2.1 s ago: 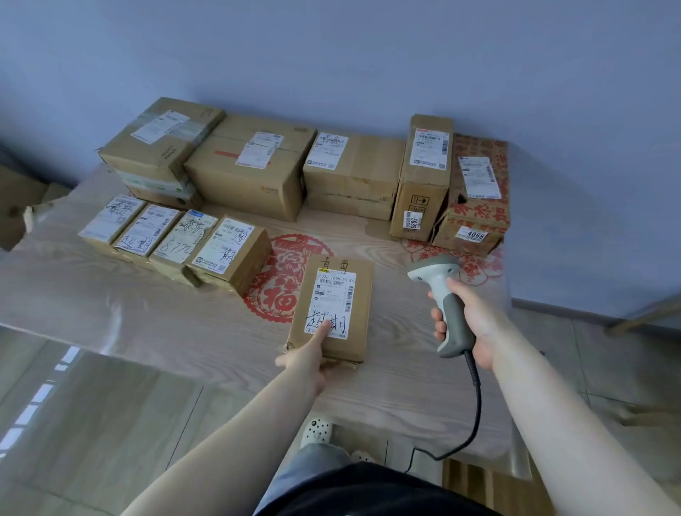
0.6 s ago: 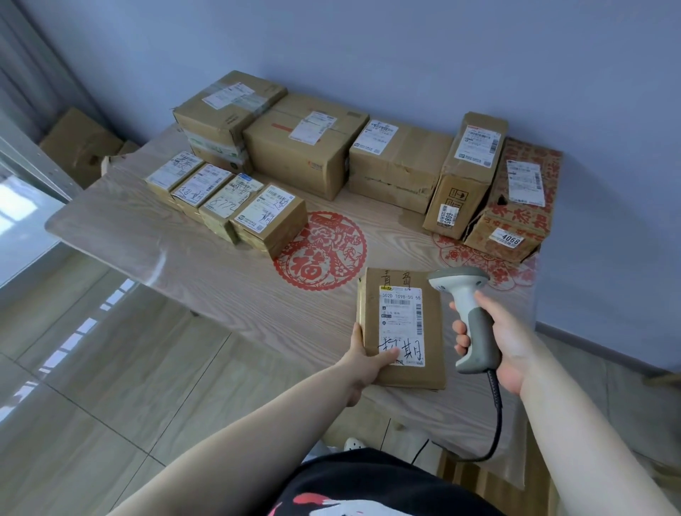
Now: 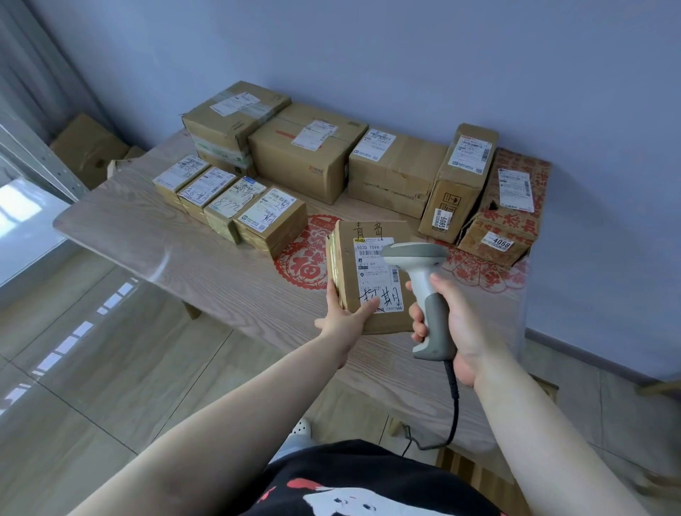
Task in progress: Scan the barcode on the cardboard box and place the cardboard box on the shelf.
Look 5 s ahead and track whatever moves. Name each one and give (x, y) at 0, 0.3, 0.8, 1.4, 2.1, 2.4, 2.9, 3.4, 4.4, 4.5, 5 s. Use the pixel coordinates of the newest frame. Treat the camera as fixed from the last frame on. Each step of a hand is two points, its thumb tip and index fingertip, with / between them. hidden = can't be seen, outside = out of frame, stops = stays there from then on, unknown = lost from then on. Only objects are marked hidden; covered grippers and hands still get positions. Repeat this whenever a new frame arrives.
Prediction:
grey handheld barcode scanner: (427, 294) (415, 289) (412, 288) (386, 287) (145, 324) (20, 350) outside outside outside outside outside
medium cardboard box with yellow-cornered label: (372, 277) (369, 273) (363, 272) (315, 266) (100, 331) outside outside outside outside outside outside
left hand: (379, 297)/(331, 277) (376, 291)/(325, 274) (370, 292)/(321, 276) (321, 291)/(284, 282) (44, 387)/(16, 385) outside outside outside outside outside outside
right hand: (426, 273)/(402, 290) (411, 269)/(391, 285) (410, 266)/(388, 283) (385, 264)/(362, 282) (132, 302)/(126, 326) (1, 331)/(4, 357) outside outside outside outside outside

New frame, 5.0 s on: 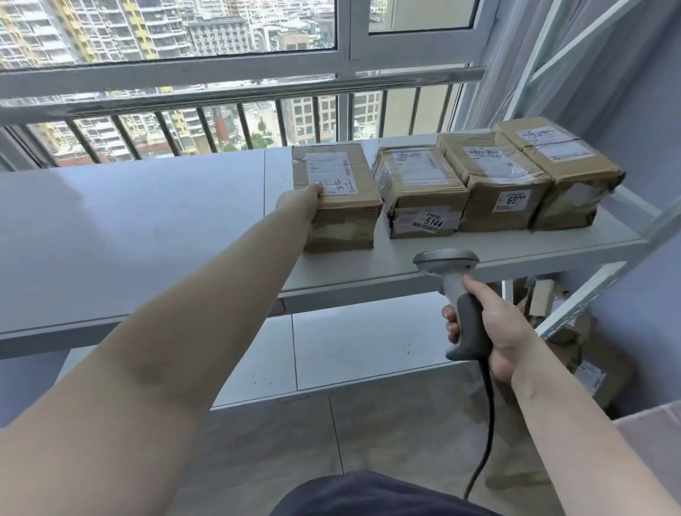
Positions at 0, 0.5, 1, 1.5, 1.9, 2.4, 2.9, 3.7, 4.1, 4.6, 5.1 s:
grey handheld barcode scanner: (460, 300) (455, 290) (458, 293) (468, 341) outside outside hidden hidden hidden hidden hidden
left hand: (323, 182)/(314, 199) (337, 181)/(315, 201) (327, 176)/(287, 195) (322, 262)/(315, 265) (394, 398)/(395, 401) outside outside unknown
right hand: (460, 275)/(437, 292) (454, 264)/(434, 285) (457, 267)/(441, 288) (470, 307)/(443, 324) outside outside unknown

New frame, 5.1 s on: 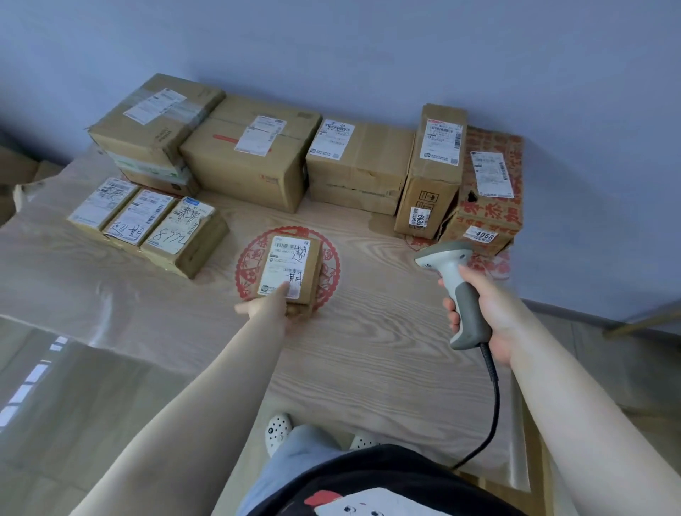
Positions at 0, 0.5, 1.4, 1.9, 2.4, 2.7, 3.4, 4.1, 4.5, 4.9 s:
grey handheld barcode scanner: (459, 290) (447, 309) (413, 302) (400, 309) (401, 314) (402, 314) (312, 329) outside outside outside
small cardboard box with white label: (288, 272) (315, 284) (353, 273) (350, 278) (348, 281) (346, 279) (233, 304) outside outside outside
left hand: (289, 281)/(257, 301) (327, 293)/(298, 294) (364, 290)/(322, 276) (364, 294)/(320, 280) (358, 298)/(317, 285) (360, 297)/(316, 285) (233, 329)/(197, 324) outside outside outside
right hand: (457, 264)/(435, 282) (443, 283)/(424, 302) (417, 278)/(391, 295) (398, 280)/(384, 306) (400, 289)/(384, 312) (403, 289)/(384, 312) (311, 310)/(298, 342) outside outside outside

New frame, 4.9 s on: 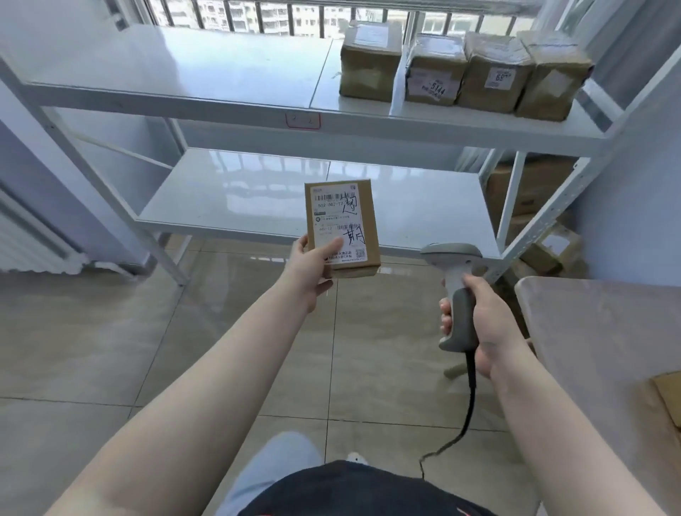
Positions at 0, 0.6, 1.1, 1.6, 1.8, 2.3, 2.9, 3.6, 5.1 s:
grey handheld barcode scanner: (458, 293) (370, 181) (372, 139) (373, 134) (370, 135) (363, 135) (356, 138) (402, 240) outside
small cardboard box with white label: (342, 227) (267, 97) (297, 45) (317, 60) stops
left hand: (343, 240)/(319, 236) (261, 96)/(250, 103) (294, 35)/(292, 50) (309, 46)/(309, 60) (313, 43)/(308, 64) (312, 34)/(303, 67) (298, 58)/(289, 78) (375, 199)/(366, 198) outside
right hand: (460, 274)/(442, 291) (374, 167)/(359, 176) (377, 123)/(362, 134) (376, 120)/(362, 131) (373, 121)/(360, 132) (365, 122)/(353, 130) (360, 123)/(349, 136) (414, 224)/(398, 234) outside

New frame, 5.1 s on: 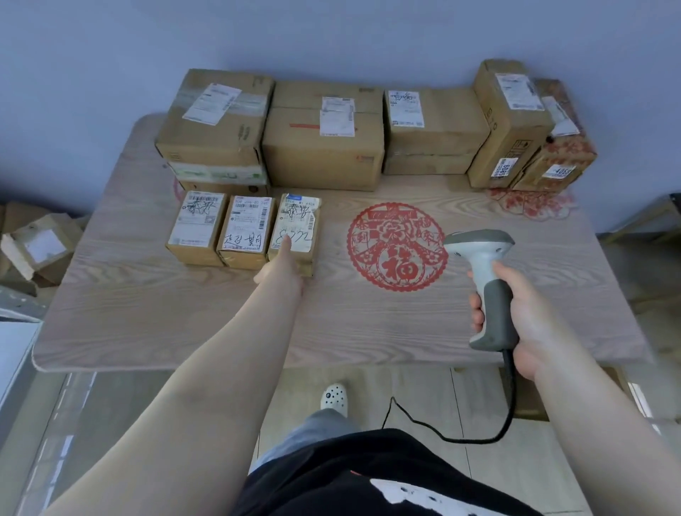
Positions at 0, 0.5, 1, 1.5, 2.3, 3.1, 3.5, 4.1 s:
grey handheld barcode scanner: (488, 284) (468, 231) (517, 245) (536, 228) (535, 228) (481, 273) (356, 417) outside
small taped box marked 8772: (295, 231) (322, 244) (393, 244) (464, 228) (455, 234) (383, 296) (240, 510) hidden
left hand: (282, 235)/(279, 266) (316, 263)/(299, 300) (375, 274)/(337, 276) (445, 248)/(377, 254) (441, 254)/(379, 259) (386, 302)/(325, 319) (270, 474)/(217, 495) outside
right hand: (489, 263)/(464, 274) (462, 210)/(449, 233) (506, 226)/(499, 252) (528, 206)/(513, 234) (528, 208)/(511, 235) (468, 252)/(463, 279) (335, 401)/(328, 428) outside

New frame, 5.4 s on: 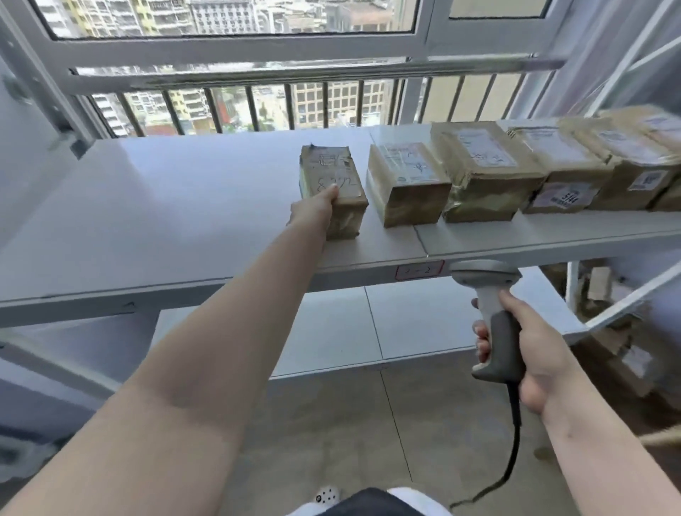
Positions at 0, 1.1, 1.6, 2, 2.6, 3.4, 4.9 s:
grey handheld barcode scanner: (495, 316) (478, 298) (518, 351) (519, 362) (505, 338) outside hidden
small taped box marked 8772: (332, 188) (340, 183) (344, 185) (344, 179) (345, 184) hidden hidden
left hand: (339, 180)/(323, 203) (339, 172)/(299, 191) (379, 232)/(344, 224) (360, 177)/(322, 176) (351, 172)/(312, 174) outside outside
right hand: (497, 291)/(470, 301) (480, 272)/(455, 284) (522, 323)/(495, 334) (523, 334)/(497, 347) (508, 310)/(480, 322) outside unknown

